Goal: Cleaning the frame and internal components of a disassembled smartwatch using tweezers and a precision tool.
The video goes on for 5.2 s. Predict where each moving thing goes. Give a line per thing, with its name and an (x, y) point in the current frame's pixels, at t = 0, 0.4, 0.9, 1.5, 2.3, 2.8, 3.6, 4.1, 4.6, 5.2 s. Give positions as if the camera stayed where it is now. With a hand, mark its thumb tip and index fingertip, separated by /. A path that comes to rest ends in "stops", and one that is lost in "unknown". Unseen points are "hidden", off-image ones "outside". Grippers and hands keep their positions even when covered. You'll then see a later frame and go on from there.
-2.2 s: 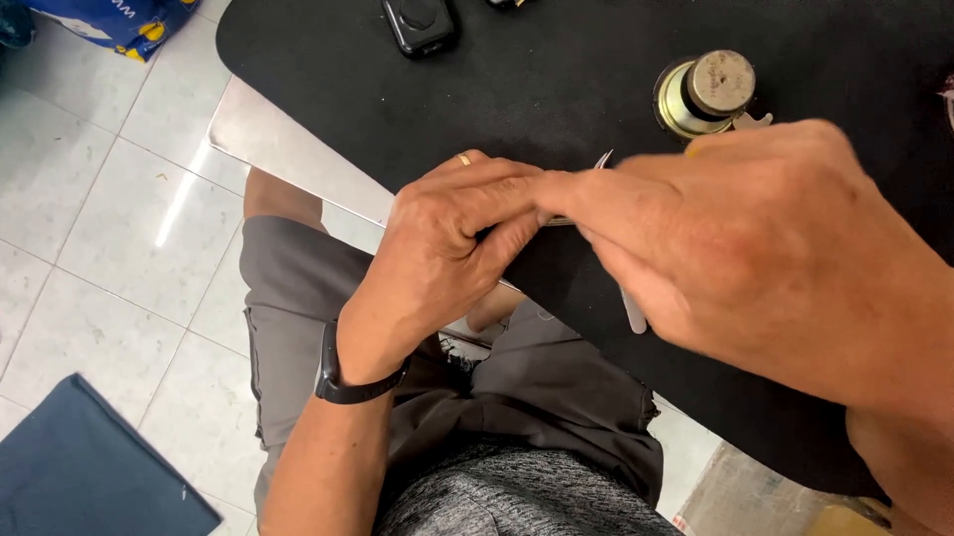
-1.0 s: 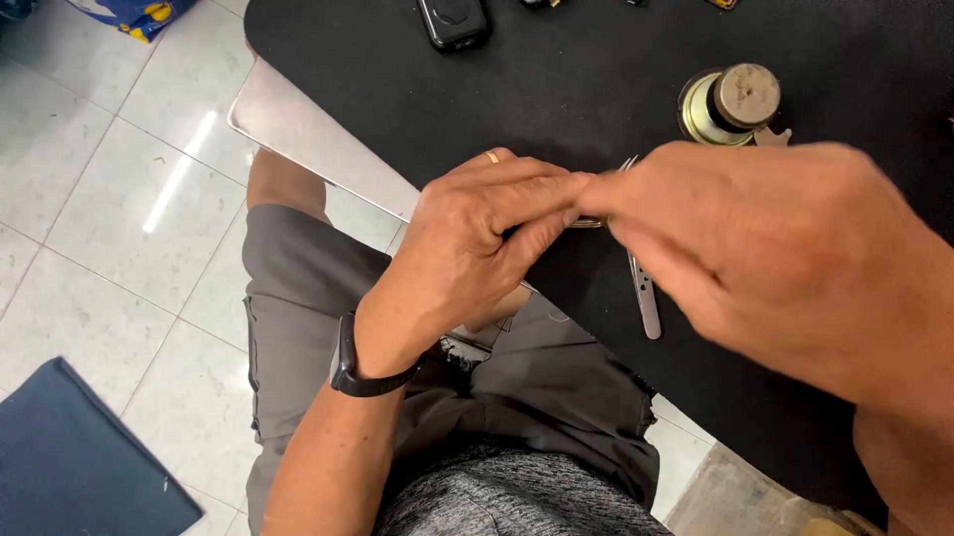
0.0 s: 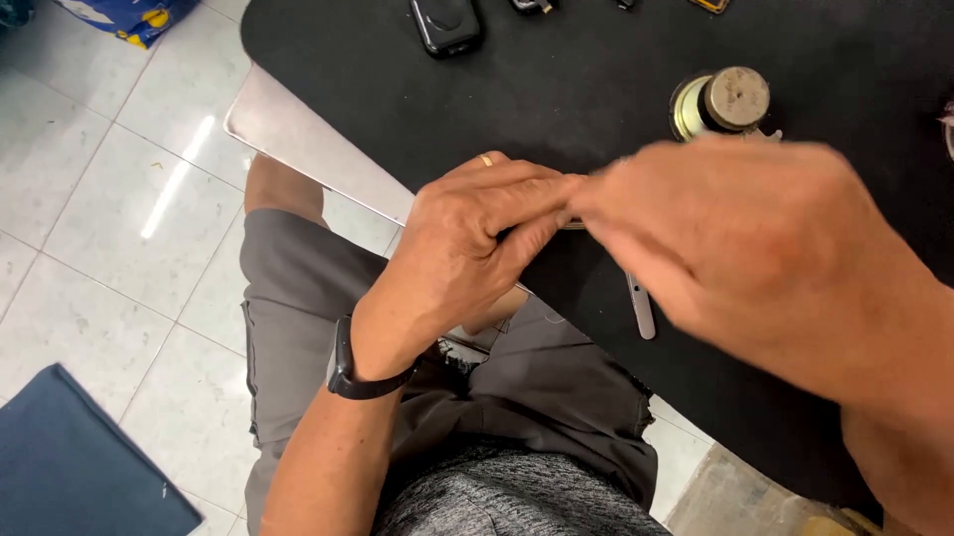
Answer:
left hand: (572, 212)/(590, 182) (572, 212)/(590, 182) (568, 209)/(589, 185) (568, 208)/(593, 183) (563, 214)/(601, 187) (566, 217)/(600, 188) (558, 209)/(597, 201) (564, 213)/(573, 232) (569, 216)/(591, 204) (562, 212)/(587, 211)
right hand: (596, 209)/(599, 208) (616, 210)/(590, 223) (620, 208)/(591, 187) (604, 206)/(599, 196) (601, 195)/(578, 197) (606, 192)/(582, 197) (568, 213)/(601, 231) (611, 211)/(542, 209) (593, 193)/(599, 217) (608, 219)/(548, 220)

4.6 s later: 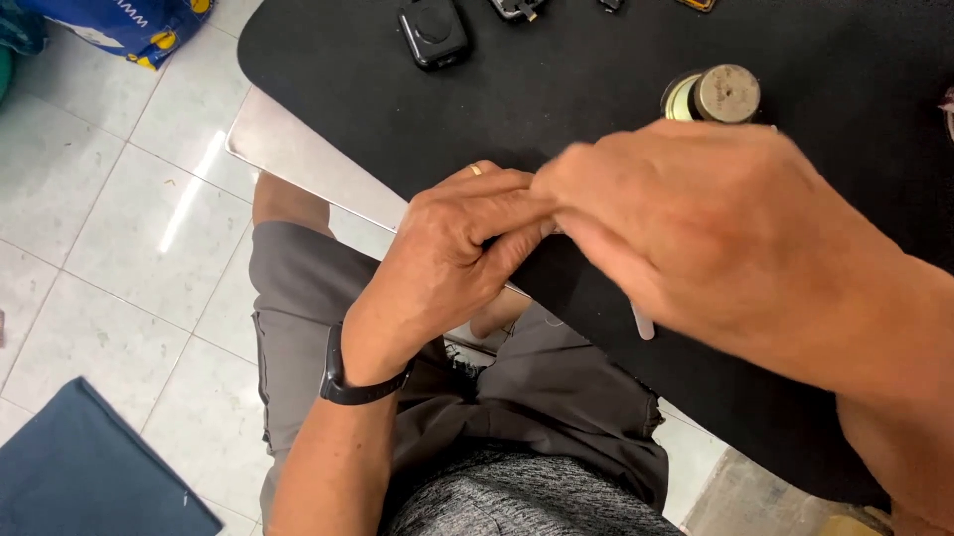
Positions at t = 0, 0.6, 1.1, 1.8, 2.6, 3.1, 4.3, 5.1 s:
left hand: (557, 220)/(579, 206) (550, 216)/(575, 214) (552, 219)/(576, 214) (553, 217)/(580, 187) (554, 219)/(583, 185) (550, 215)/(571, 212) (548, 214)/(581, 196) (551, 219)/(580, 192)
right hand: (579, 196)/(584, 219) (594, 221)/(535, 224) (586, 218)/(524, 212) (570, 192)/(576, 201) (577, 192)/(557, 176) (587, 211)/(533, 201) (594, 197)/(548, 192) (564, 200)/(548, 187)

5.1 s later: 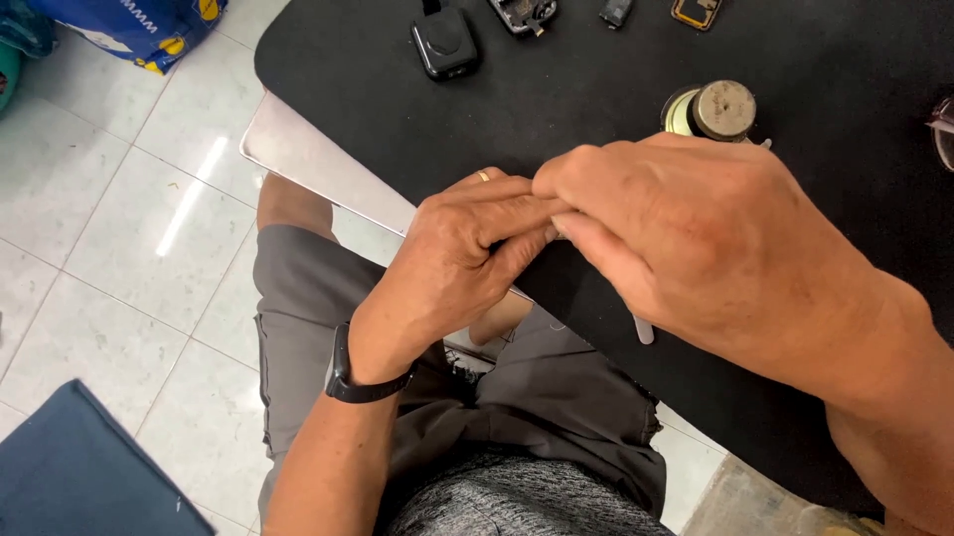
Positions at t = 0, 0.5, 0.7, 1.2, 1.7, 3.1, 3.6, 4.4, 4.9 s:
gold smartwatch frame: (558, 232) (589, 219) (590, 217) (562, 169) (563, 181) (587, 192) (575, 199) (515, 220) (519, 211)
gold precision screwdriver: hidden (890, 184) (890, 125) (853, 108) (813, 94) (768, 245) (764, 238) (555, 237) (559, 220)
left hand: (558, 226)/(585, 200) (568, 225)/(584, 193) (575, 206)/(588, 187) (527, 160)/(551, 135) (546, 180)/(575, 131) (560, 205)/(577, 191) (569, 189)/(608, 161) (485, 218)/(513, 194) (489, 227)/(505, 198)
right hand: (571, 208)/(557, 194) (836, 155)/(881, 91) (898, 84)/(953, 34) (888, 82)/(889, 51) (836, 92)/(832, 80) (731, 251)/(707, 199) (711, 227)/(706, 182) (572, 210)/(574, 201) (573, 202)/(574, 195)

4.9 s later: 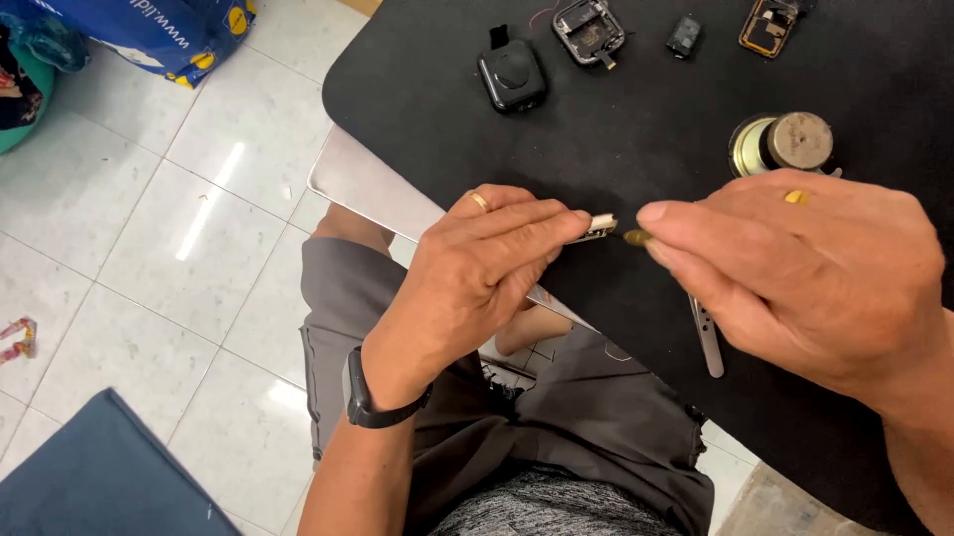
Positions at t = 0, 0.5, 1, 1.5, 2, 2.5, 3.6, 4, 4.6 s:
gold smartwatch frame: (592, 228) (584, 227) (580, 226) (576, 230) hidden hidden (553, 243) hidden hidden
gold precision screwdriver: (638, 238) (610, 250) (593, 248) (590, 247) hidden hidden hidden hidden hidden
left hand: (559, 243)/(581, 215) (551, 238)/(580, 202) (555, 235)/(578, 198) (550, 238)/(579, 201) (539, 233)/(556, 259) (549, 234)/(578, 236) (539, 224)/(549, 260) (541, 231)/(579, 235) (551, 231)/(565, 248)
right hand: (651, 221)/(657, 215) (629, 240)/(634, 228) (607, 229)/(610, 227) (605, 234)/(605, 221) (544, 207)/(550, 230) (562, 207)/(586, 236) (570, 200)/(587, 244) (572, 226)/(514, 234) (578, 190)/(630, 239)

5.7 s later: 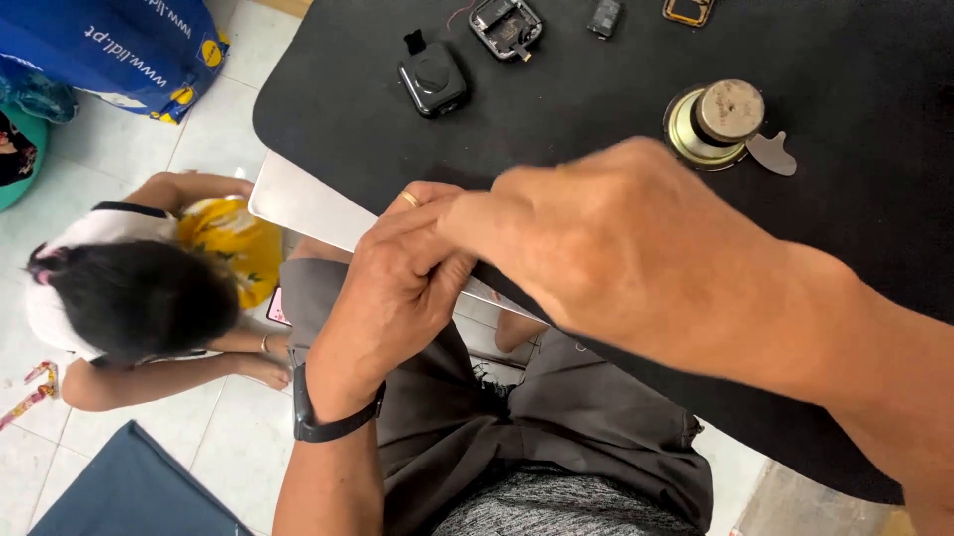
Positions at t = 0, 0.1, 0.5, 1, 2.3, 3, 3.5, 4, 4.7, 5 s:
gold smartwatch frame: hidden hidden hidden hidden (531, 249) (580, 218) (584, 219) (583, 218) (576, 216) (576, 215)
gold precision screwdriver: hidden hidden hidden hidden (816, 224) (699, 241) (662, 233) (620, 223) hidden hidden
curved metal tweezers: (656, 348) (656, 348) (656, 348) (656, 348) (656, 348) (675, 261) (661, 280) stops
left hand: (475, 232)/(481, 255) (483, 231)/(495, 246) (477, 233)/(499, 238) (475, 229)/(486, 251) (515, 237)/(520, 234) (557, 234)/(574, 204) (560, 233)/(577, 201) (559, 231)/(576, 200) (556, 222)/(574, 193) (554, 222)/(572, 192)
right hand: (495, 219)/(461, 224) (479, 213)/(512, 238) (457, 311)/(449, 245) (493, 212)/(506, 239) (782, 201)/(749, 176) (719, 215)/(707, 193) (632, 215)/(633, 211) (630, 195)/(630, 196) (623, 202)/(620, 199) (624, 204)/(621, 200)

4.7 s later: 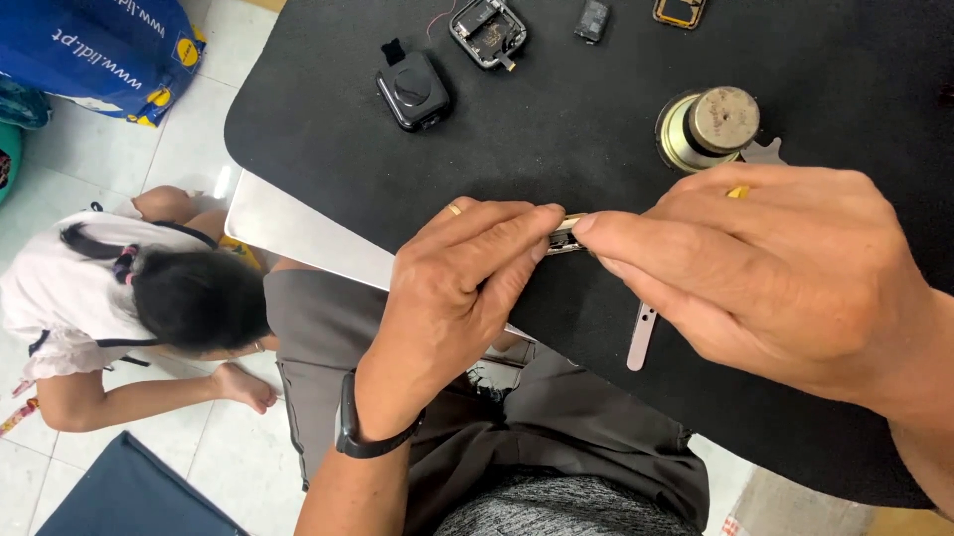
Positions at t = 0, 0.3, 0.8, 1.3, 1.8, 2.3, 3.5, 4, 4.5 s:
right hand: (610, 224)/(606, 225) (610, 226)/(607, 226) (610, 225)/(563, 216) (649, 243)/(554, 255) (601, 229)/(584, 221) (587, 238)/(582, 225) (637, 255)/(601, 251) (653, 252)/(606, 261) (652, 225)/(643, 277)

